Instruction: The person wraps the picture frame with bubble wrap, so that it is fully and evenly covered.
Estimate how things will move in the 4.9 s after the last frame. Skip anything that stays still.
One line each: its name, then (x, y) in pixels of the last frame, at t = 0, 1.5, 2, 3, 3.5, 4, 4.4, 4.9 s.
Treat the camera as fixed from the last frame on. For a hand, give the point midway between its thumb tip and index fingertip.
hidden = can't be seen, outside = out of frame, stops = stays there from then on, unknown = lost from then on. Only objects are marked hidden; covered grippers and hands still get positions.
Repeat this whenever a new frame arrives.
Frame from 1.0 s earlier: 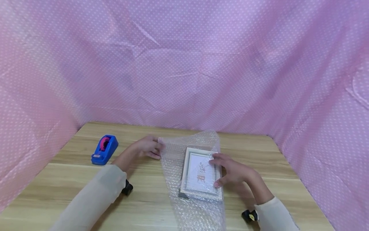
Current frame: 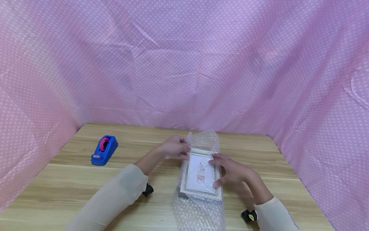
left hand: (189, 150) (195, 166) (199, 167) (192, 155) (184, 164) (184, 166) (188, 168) (191, 171)

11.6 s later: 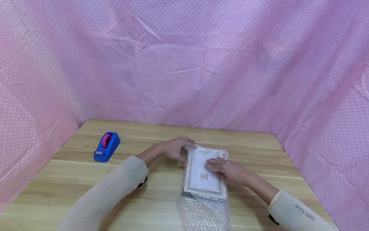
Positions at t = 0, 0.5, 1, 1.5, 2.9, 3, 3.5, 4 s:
clear bubble wrap sheet: (205, 187) (206, 187) (206, 187) (206, 189) (204, 178) stops
white picture frame: (205, 173) (205, 173) (206, 172) (206, 173) (203, 159) stops
left hand: (191, 158) (191, 159) (191, 159) (195, 159) (192, 149) stops
right hand: (209, 171) (208, 171) (210, 166) (210, 166) (207, 152) (207, 150) (208, 151) (215, 172)

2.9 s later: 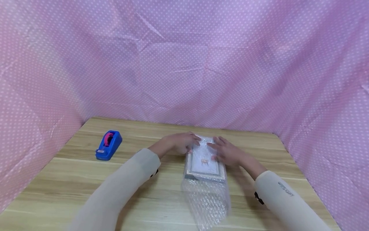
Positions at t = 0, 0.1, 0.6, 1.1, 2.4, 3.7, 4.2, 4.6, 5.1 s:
clear bubble wrap sheet: (206, 178) (206, 176) (205, 175) (206, 175) (205, 168) (206, 158) stops
left hand: (194, 149) (194, 148) (194, 148) (193, 148) (194, 148) (194, 149) (199, 155) stops
right hand: (209, 152) (209, 150) (210, 151) (217, 172) (222, 187) (220, 167) (223, 166) stops

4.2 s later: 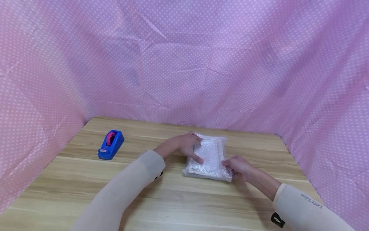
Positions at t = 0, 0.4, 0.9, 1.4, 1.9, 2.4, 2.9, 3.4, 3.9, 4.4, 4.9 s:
left hand: (200, 156) (200, 158) (200, 157) (200, 157) (200, 157) (201, 156) (201, 156) (202, 154) (187, 137) (157, 131) (131, 137)
right hand: (224, 167) (224, 167) (225, 165) (217, 160) (215, 161) (213, 158) stops

